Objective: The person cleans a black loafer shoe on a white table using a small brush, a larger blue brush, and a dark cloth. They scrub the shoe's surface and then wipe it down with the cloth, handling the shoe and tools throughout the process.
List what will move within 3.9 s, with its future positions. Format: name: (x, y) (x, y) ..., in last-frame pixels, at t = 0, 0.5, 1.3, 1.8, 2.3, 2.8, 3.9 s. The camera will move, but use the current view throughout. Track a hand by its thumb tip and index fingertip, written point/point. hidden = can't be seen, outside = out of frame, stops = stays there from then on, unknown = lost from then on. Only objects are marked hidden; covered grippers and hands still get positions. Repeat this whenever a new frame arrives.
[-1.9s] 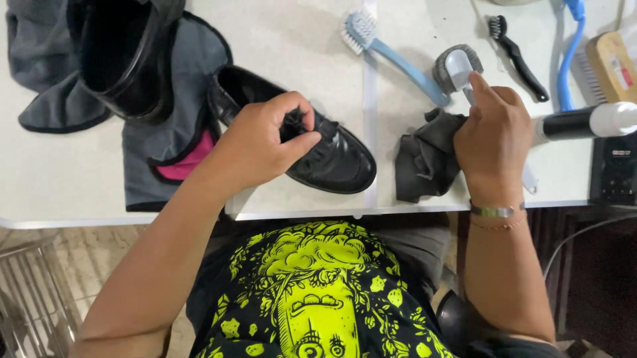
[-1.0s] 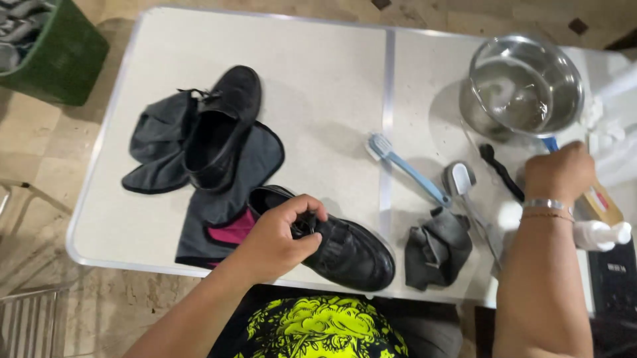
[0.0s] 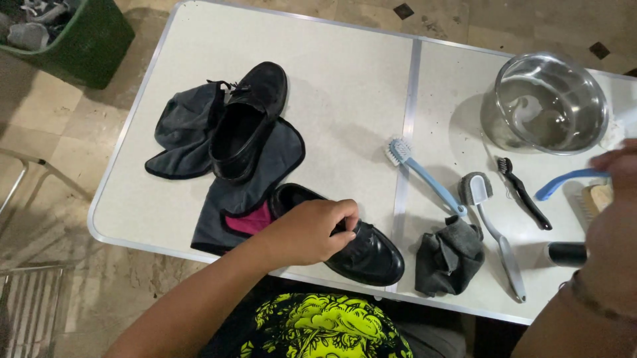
bright blue long-handled brush: (587, 174) (437, 229) (387, 226) (402, 212) (397, 213) (407, 210) (412, 199)
left hand: (350, 238)/(347, 231) (350, 232)/(347, 223) (352, 223)/(348, 213) (353, 223)/(349, 214) (352, 223)/(345, 215) (354, 222)/(348, 214) (352, 221)/(356, 211)
right hand: (591, 162)/(594, 163) (420, 245)/(413, 232) (368, 241)/(364, 247) (380, 232)/(378, 237) (383, 228)/(373, 240) (385, 228)/(380, 242) (397, 211)/(393, 209)

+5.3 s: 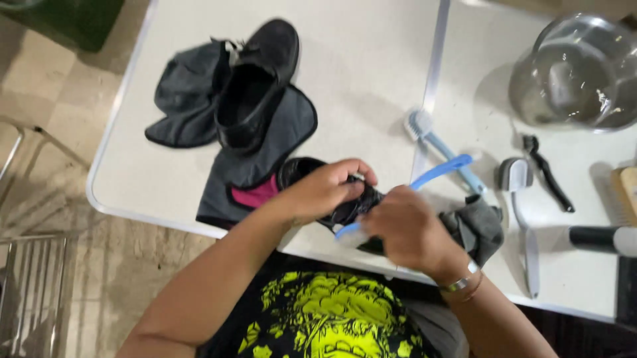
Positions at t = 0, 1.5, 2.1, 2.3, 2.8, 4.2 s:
black tasseled loafer: (343, 204) (353, 203) (354, 200) (354, 201) (350, 200) (357, 198)
bright blue long-handled brush: (402, 193) (418, 170) (465, 166) (465, 185) (417, 205) (460, 200)
left hand: (363, 187)/(375, 182) (350, 215)/(388, 163) (349, 225)/(388, 163) (359, 210)/(383, 194) (378, 176)/(387, 187) (372, 193)/(372, 182)
right hand: (385, 224)/(371, 228) (380, 183)/(378, 185) (445, 163)/(438, 156) (457, 186)/(446, 184) (398, 207)/(378, 219) (429, 196)/(427, 201)

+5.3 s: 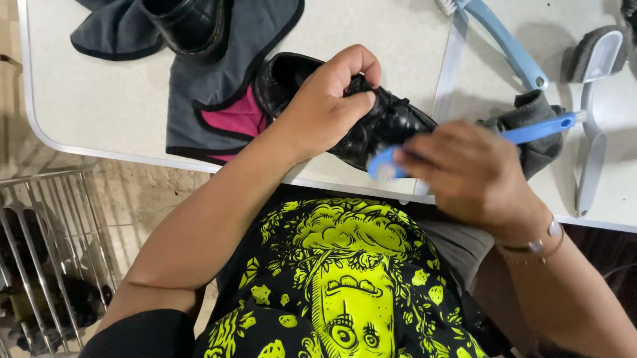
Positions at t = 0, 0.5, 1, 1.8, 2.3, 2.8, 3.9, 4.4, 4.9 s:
bright blue long-handled brush: (476, 143) (480, 156) (507, 123) (491, 143) (491, 128) (609, 84) (562, 62) stops
small dark grey cloth: (527, 129) (527, 129) (527, 129) (527, 129) (527, 129) (527, 129) (521, 106) (444, 77) (439, 115)
left hand: (371, 100)/(374, 90) (365, 96)/(385, 82) (371, 95)/(387, 88) (367, 97)/(385, 85) (368, 92)/(385, 84) (362, 109)/(377, 97) (358, 106)/(350, 100) (352, 108)/(354, 78) (353, 102)/(355, 59)
right hand: (419, 146)/(406, 153) (416, 137)/(409, 136) (447, 110)/(431, 107) (437, 127)/(417, 141) (441, 115)/(433, 126) (574, 46)/(582, 65) (499, 139)/(520, 120) (455, 123)/(423, 114) (446, 151)/(416, 131)

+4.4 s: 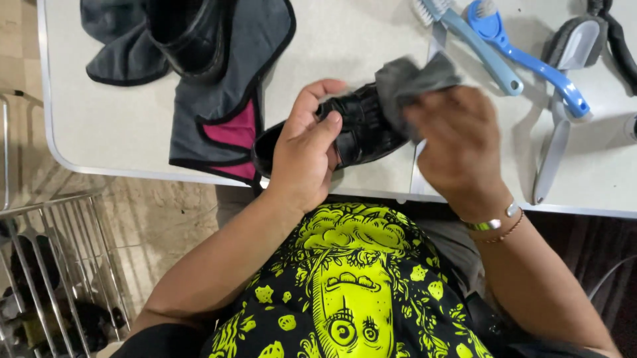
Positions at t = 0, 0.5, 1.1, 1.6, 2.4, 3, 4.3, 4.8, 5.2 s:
black tasseled loafer: (340, 129) (346, 134) (344, 137) (341, 136) (350, 127) (347, 140) (357, 131) (359, 118) (361, 127)
small dark grey cloth: (416, 87) (415, 121) (352, 95) (397, 113) (384, 168) (459, 166) (360, 145) (348, 152) (356, 147)
left hand: (341, 120)/(341, 92) (341, 114)/(341, 75) (338, 128)/(323, 74) (334, 127)/(326, 74) (341, 119)/(344, 73) (337, 181)/(346, 127) (337, 177)/(351, 156) (321, 178)/(350, 163) (299, 181)/(335, 183)
right hand: (436, 127)/(406, 121) (429, 153)/(401, 137) (396, 122)/(346, 100) (411, 154)/(382, 138) (380, 185)/(372, 166) (491, 150)/(484, 143) (371, 184)/(354, 170) (369, 174)/(350, 161) (360, 177)/(349, 161)

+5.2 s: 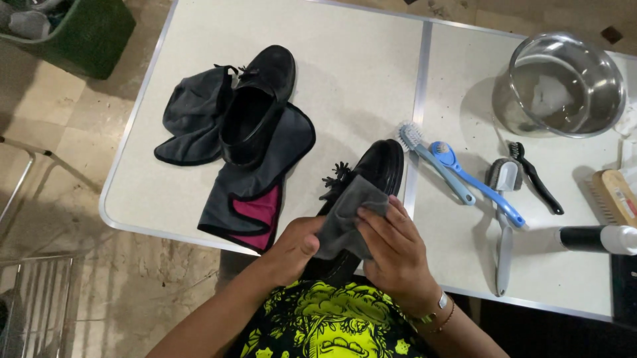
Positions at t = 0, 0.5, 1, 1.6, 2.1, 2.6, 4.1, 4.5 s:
black tasseled loafer: (356, 205) (355, 205) (355, 210) (357, 224) (337, 234) (347, 217) (339, 197) (341, 197)
small dark grey cloth: (352, 219) (449, 254) (422, 233) (356, 246) (426, 250) (415, 211) (406, 206) (406, 206)
left hand: (311, 238)/(333, 248) (309, 224)/(347, 208) (318, 236)/(357, 216) (324, 243)/(356, 244) (341, 311)/(349, 228) (355, 294)/(356, 279) (362, 251)/(362, 231) (336, 225)/(333, 217)
right hand: (353, 244)/(345, 230) (477, 258)/(466, 238) (438, 239)/(436, 226) (356, 312)/(339, 287) (456, 239)/(444, 232) (434, 222)/(427, 201) (419, 235)/(412, 210) (419, 232)/(413, 208)

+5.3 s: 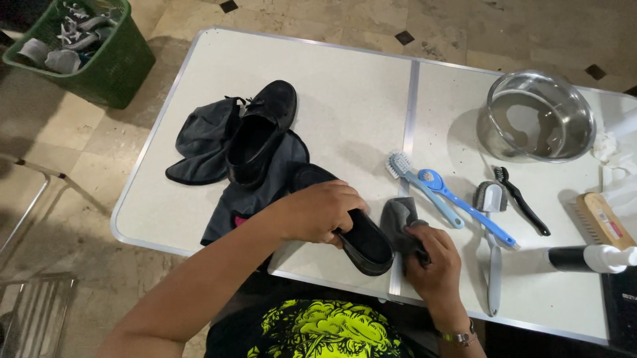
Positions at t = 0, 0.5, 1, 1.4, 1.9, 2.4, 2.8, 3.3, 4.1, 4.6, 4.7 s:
black tasseled loafer: (342, 220) (342, 219) (341, 219) (342, 219) (343, 219) (342, 219) (342, 219) (350, 227) (330, 243) (333, 254) (332, 254)
small dark grey cloth: (402, 227) (402, 226) (403, 226) (403, 227) (403, 227) (403, 227) (403, 227) (439, 231) (412, 232) stops
left hand: (340, 248)/(344, 233) (342, 248)/(341, 233) (342, 247)/(344, 232) (342, 247)/(341, 231) (342, 247)/(343, 232) (343, 247)/(342, 232) (343, 246)/(343, 232) (365, 248)/(355, 228) (347, 220)/(340, 204) (352, 217)/(363, 209) (351, 214)/(363, 208)
right hand: (417, 255)/(409, 229) (415, 253)/(409, 229) (417, 255)/(409, 230) (417, 254)/(409, 229) (417, 255)/(409, 230) (418, 256)/(409, 229) (418, 255)/(409, 229) (453, 244)/(458, 231) (427, 248)/(423, 230) stops

